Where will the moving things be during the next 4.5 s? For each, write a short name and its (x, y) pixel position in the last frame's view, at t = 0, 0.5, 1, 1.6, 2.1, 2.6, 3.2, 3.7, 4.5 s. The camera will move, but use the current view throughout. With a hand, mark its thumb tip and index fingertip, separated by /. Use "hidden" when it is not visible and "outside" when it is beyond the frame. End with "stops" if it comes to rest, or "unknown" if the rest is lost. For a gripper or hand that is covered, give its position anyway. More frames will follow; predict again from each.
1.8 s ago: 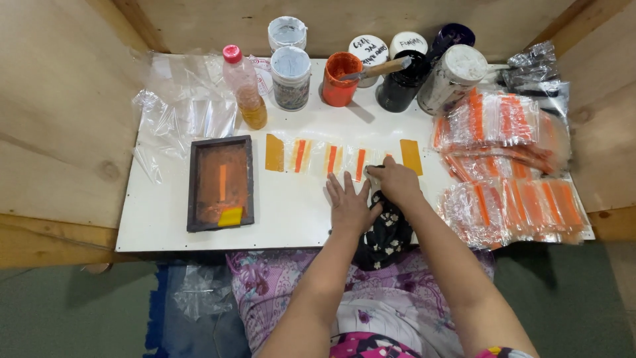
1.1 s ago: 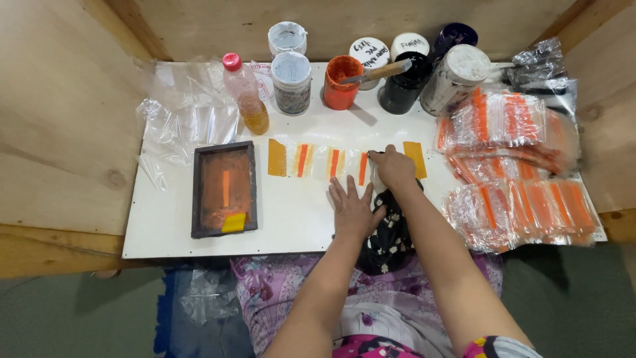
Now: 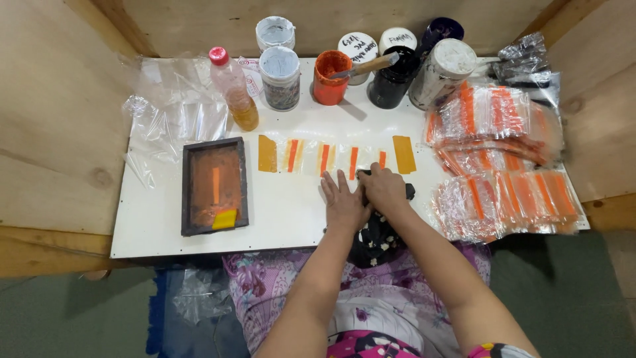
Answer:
left hand: (373, 204)/(363, 180) (378, 203)/(365, 180) (376, 204)/(367, 178) (360, 206)/(340, 180) stops
right hand: (369, 181)/(362, 180) (375, 160)/(366, 154) (377, 172)/(374, 156) (373, 191)/(368, 174) (367, 185)/(359, 168) (358, 170)/(346, 158) (350, 183)/(333, 182) (352, 173)/(332, 164) (353, 157)/(343, 146)

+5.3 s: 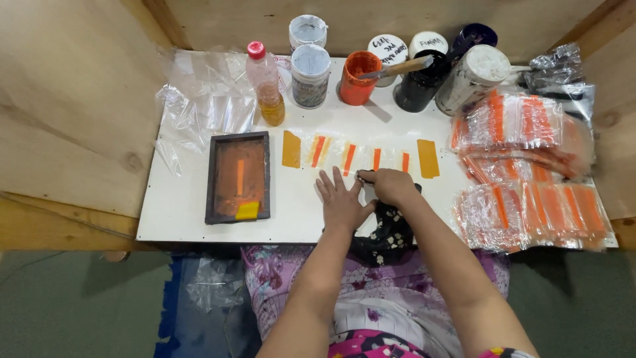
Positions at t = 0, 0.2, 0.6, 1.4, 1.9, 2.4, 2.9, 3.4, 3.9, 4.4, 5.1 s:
clear plastic strip with orange stripes: (362, 160) (362, 160) (362, 160) (362, 160) (362, 160) (362, 160) (362, 160) (362, 160) (362, 160) (358, 160) (380, 166)
left hand: (376, 202)/(361, 179) (374, 203)/(361, 182) (377, 204)/(362, 175) (379, 203)/(361, 174) (372, 206)/(351, 180) (378, 202)/(359, 177) (377, 200)/(359, 174) (375, 201)/(354, 178) (375, 200)/(359, 174) (378, 200)/(358, 171) (374, 200)/(349, 173)
right hand: (378, 183)/(357, 173) (372, 185)/(350, 177) (370, 176)/(351, 170) (372, 164)/(356, 146) (357, 197)/(338, 172) (359, 165)/(344, 153) (357, 155)/(351, 141) (355, 186)/(339, 159) (361, 140)/(358, 124) (422, 194)/(430, 168) (408, 198)/(407, 175)

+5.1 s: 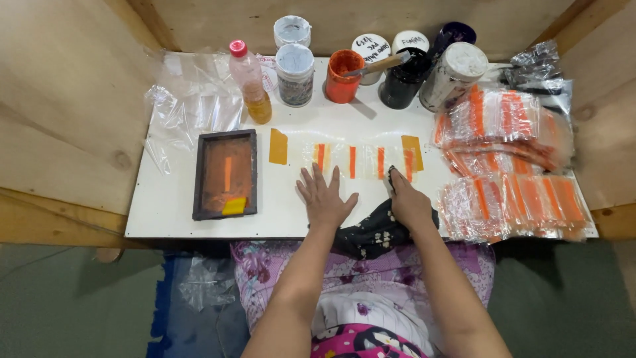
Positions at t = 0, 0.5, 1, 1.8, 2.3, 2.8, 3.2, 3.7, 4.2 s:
black floral cloth: (379, 232) (370, 232) (371, 232) (367, 232) (367, 230) (364, 234) (360, 235) (362, 233) (365, 227)
left hand: (359, 195)/(335, 169) (358, 198)/(336, 172) (357, 196)/(335, 178) (357, 197)/(336, 172) (357, 195)/(337, 171) (356, 194)/(329, 171) (343, 197)/(323, 177) (350, 193)/(329, 175) (350, 192)/(329, 170)
right hand: (394, 193)/(393, 171) (347, 177)/(336, 167) (349, 182)/(327, 178) (345, 160)/(330, 153) (345, 152)/(336, 140) (332, 170)/(322, 161) (329, 189)/(311, 175) (332, 173)/(314, 158) (328, 140)/(323, 128)

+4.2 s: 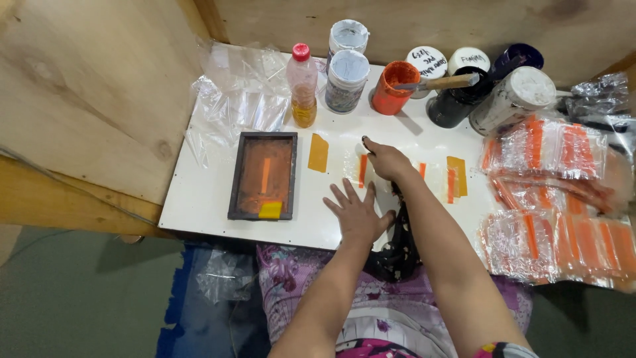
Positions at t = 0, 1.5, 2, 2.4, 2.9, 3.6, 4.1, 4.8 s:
right hand: (371, 153)/(365, 139) (367, 204)/(350, 181) (368, 174)/(357, 161) (380, 157)/(371, 146) (383, 190)/(366, 178) (387, 177)/(377, 164) (388, 177)/(371, 164) (369, 200)/(353, 178)

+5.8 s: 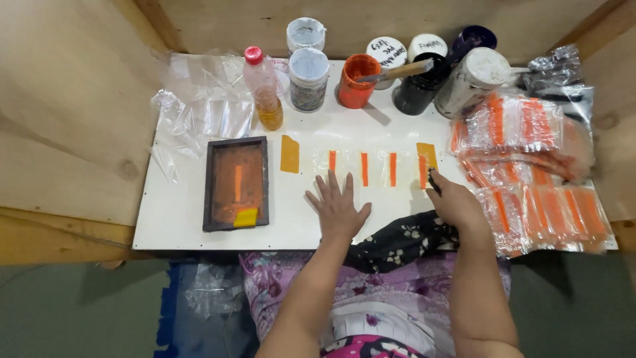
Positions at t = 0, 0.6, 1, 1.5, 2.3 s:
black floral cloth: (402, 242) (393, 242) (392, 240) (393, 239) (387, 241)
left hand: (369, 204)/(350, 175) (394, 208)/(376, 180) (394, 209)/(375, 181) (393, 207)/(376, 176) (392, 207)/(374, 182)
right hand: (428, 195)/(433, 175) (385, 181)/(371, 174) (389, 171)/(368, 162) (384, 165)/(371, 152) (374, 187)/(355, 162)

